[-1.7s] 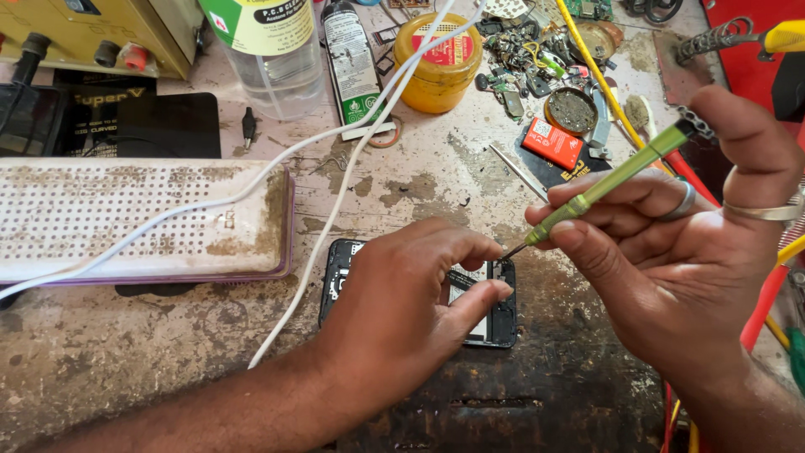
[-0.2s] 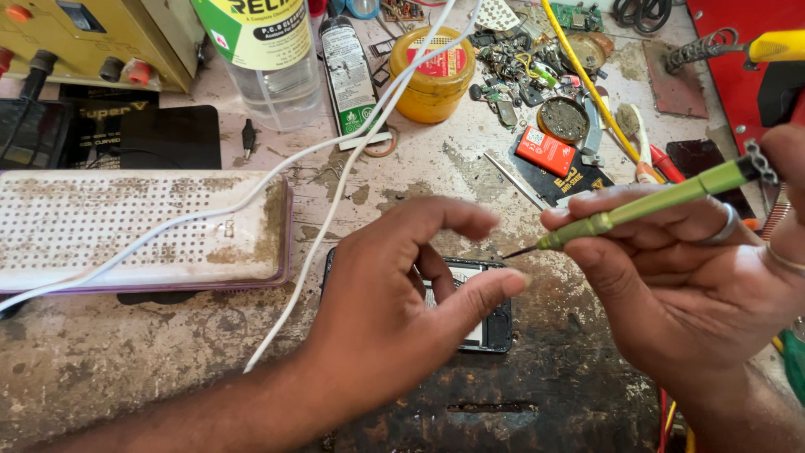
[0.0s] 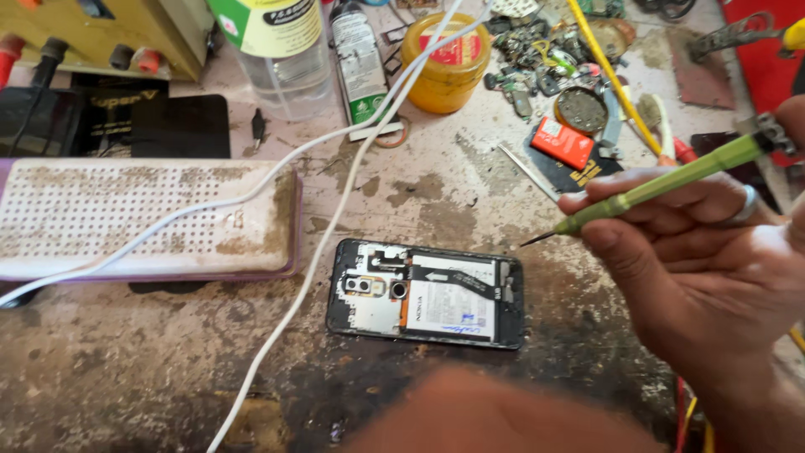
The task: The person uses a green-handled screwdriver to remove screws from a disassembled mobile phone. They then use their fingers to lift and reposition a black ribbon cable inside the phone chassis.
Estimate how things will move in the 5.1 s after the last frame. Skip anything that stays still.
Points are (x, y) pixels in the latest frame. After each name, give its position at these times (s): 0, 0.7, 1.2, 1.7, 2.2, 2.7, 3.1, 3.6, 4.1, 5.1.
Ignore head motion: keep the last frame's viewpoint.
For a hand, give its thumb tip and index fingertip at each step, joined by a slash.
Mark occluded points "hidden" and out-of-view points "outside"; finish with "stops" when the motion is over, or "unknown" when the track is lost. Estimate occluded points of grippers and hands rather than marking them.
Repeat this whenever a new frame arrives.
green-handled screwdriver: (657, 187) (631, 190) (663, 194) (651, 209) (655, 222) (640, 195) (569, 215) (554, 228) (557, 284) (552, 255)
right hand: (595, 218)/(612, 185) (591, 210)/(599, 185) (612, 227)/(733, 127) (599, 245)/(777, 140) (598, 261)/(773, 157) (599, 234)/(727, 133) (554, 268)/(615, 166) (542, 273)/(592, 182) (569, 302)/(629, 271) (544, 284)/(604, 229)

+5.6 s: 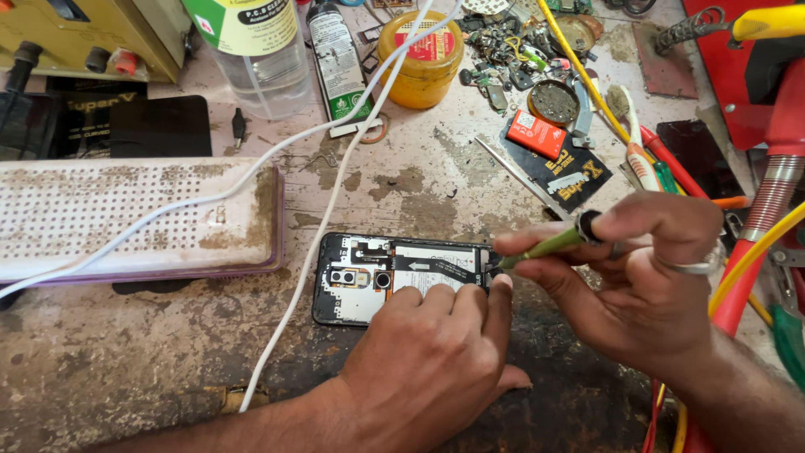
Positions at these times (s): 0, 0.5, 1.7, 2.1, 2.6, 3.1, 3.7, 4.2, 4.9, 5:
green-handled screwdriver: (543, 248) (533, 250) (562, 228) (557, 232) (573, 215) (558, 223) (558, 208) (550, 207) (571, 211) (567, 215)
left hand: (512, 396)/(493, 285) (511, 396)/(488, 288) (484, 313)/(491, 261) (485, 317)/(493, 263) (483, 313)/(484, 287) (478, 316)/(477, 297) (479, 328)/(481, 300) (486, 285)/(479, 242) (493, 270)/(484, 246) (492, 269)/(485, 247)
right hand: (537, 272)/(601, 220) (522, 283)/(584, 240) (537, 258)/(610, 188) (531, 267)/(608, 198) (541, 243)/(627, 171) (530, 250)/(605, 186) (529, 239)/(609, 182) (519, 244)/(595, 180) (541, 245)/(616, 173) (535, 252)/(613, 181)

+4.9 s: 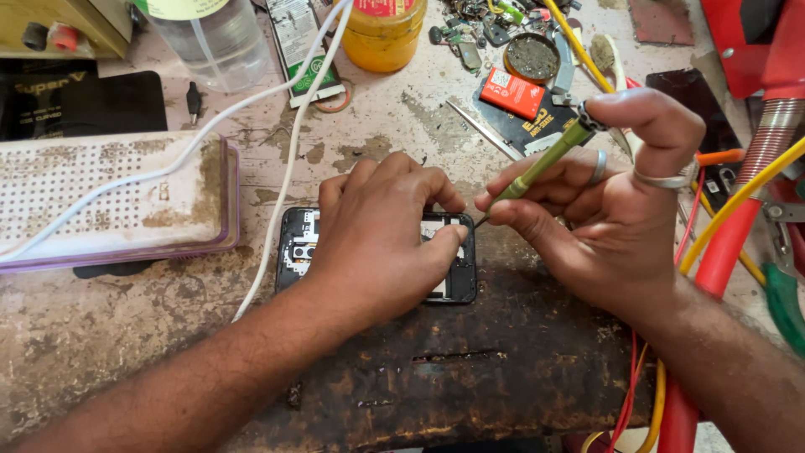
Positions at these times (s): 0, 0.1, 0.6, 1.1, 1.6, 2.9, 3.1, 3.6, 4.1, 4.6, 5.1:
green-handled screwdriver: (537, 169) (530, 172) (533, 184) (523, 202) (528, 184) (524, 196) (511, 214) (529, 203) (527, 210) (610, 119) (536, 170)
disassembled mobile phone: (376, 255) (379, 256) (372, 257) (372, 257) (370, 255) (365, 259) (367, 258) (365, 257) (363, 254) (372, 254) (409, 232)
left hand: (458, 238)/(451, 213) (458, 237)/(452, 214) (454, 238)/(455, 216) (455, 239)/(458, 218) (451, 238)/(451, 231) (452, 253)/(448, 238) (451, 253)/(445, 237) (450, 258)/(446, 240) (441, 256)/(442, 235) (455, 293)/(452, 231) (492, 286)/(487, 189)
right hand: (509, 208)/(582, 121) (502, 216)/(576, 129) (498, 229)/(587, 137) (489, 238)/(557, 153) (499, 220)/(561, 138) (500, 230)/(568, 139) (492, 249)/(551, 173) (496, 248)/(563, 165) (486, 234)/(532, 174) (568, 160)/(706, 46) (533, 198)/(501, 181)

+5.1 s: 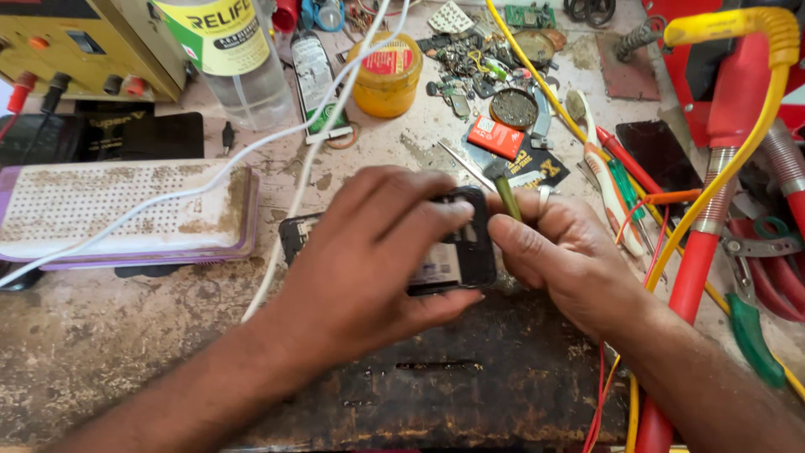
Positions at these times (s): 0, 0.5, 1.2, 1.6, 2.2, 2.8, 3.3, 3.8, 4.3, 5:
green-handled screwdriver: (509, 201) (522, 211) (508, 198) (512, 199) (522, 198) (526, 152) (528, 166) (467, 126) (459, 137) (438, 190)
disassembled mobile phone: (390, 252) (392, 257) (389, 258) (401, 255) (409, 260) (355, 274) (349, 251) (345, 246) (342, 249) (349, 245)
left hand: (462, 303)/(454, 212) (473, 286)/(455, 248) (462, 280)/(454, 221) (462, 235)/(443, 214) (450, 206)/(453, 204) (417, 222)/(414, 223) (410, 217)/(405, 212) (422, 274)/(399, 231) (406, 298)/(390, 247) (415, 278)/(407, 212)
right hand: (507, 226)/(480, 211) (502, 231)/(484, 226) (491, 213)/(472, 221) (498, 219)/(475, 215) (493, 224)/(483, 207) (516, 176)/(495, 164) (491, 176)/(490, 170) (435, 138)/(441, 127) (430, 146)/(442, 146) (426, 199)/(422, 187)

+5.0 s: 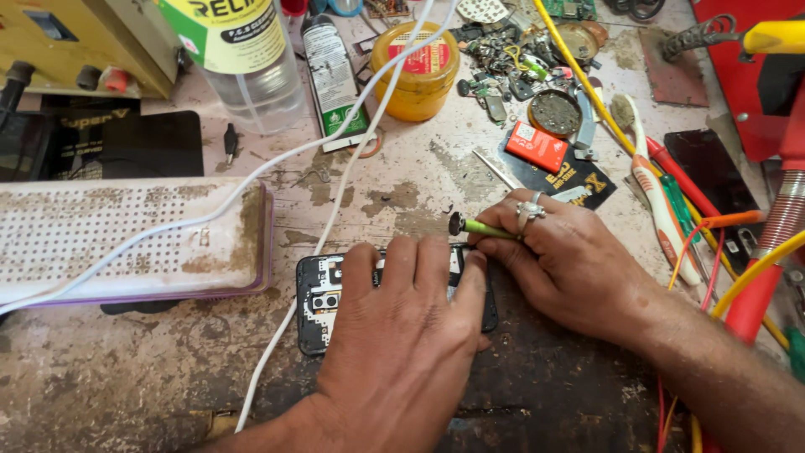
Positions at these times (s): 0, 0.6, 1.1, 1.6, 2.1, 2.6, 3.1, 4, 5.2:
green-handled screwdriver: (503, 233) (500, 236) (508, 236) (560, 148) (521, 172) (521, 174) (519, 179) (518, 203) (510, 211)
left hand: (476, 339)/(466, 259) (459, 329)/(461, 269) (459, 332)/(461, 263) (459, 331)/(464, 261) (462, 334)/(461, 261) (461, 335)/(461, 259) (463, 329)/(460, 261) (461, 334)/(457, 260) (478, 320)/(464, 252)
right hand: (488, 244)/(483, 228) (484, 247)/(478, 232) (488, 247)/(480, 232) (539, 181)/(572, 114) (511, 198)/(574, 123) (513, 202)/(571, 122) (510, 205)/(570, 128) (505, 228)/(567, 158) (498, 233)/(562, 173)

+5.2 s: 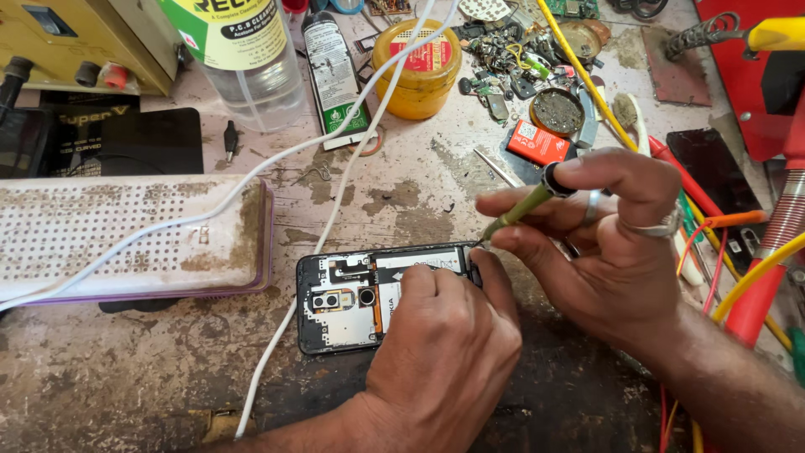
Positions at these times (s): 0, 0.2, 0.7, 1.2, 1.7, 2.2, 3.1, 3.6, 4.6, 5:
green-handled screwdriver: (518, 210) (515, 213) (553, 182) (532, 205) (541, 227) (549, 201) (523, 165) (492, 172) (519, 287) (573, 239)
left hand: (484, 322)/(470, 253) (484, 322)/(469, 256) (499, 356)/(451, 262) (483, 355)/(446, 261) (465, 359)/(443, 261) (457, 356)/(469, 298) (441, 362)/(456, 303) (431, 369)/(463, 293) (434, 363)/(467, 274) (434, 363)/(465, 285)
right hand: (505, 234)/(573, 172) (503, 240)/(574, 176) (538, 216)/(600, 139) (513, 237)/(584, 157) (522, 260)/(594, 171) (535, 224)/(609, 144) (491, 181)/(493, 165) (479, 182)/(489, 170) (510, 293)/(502, 275) (557, 262)/(561, 234)

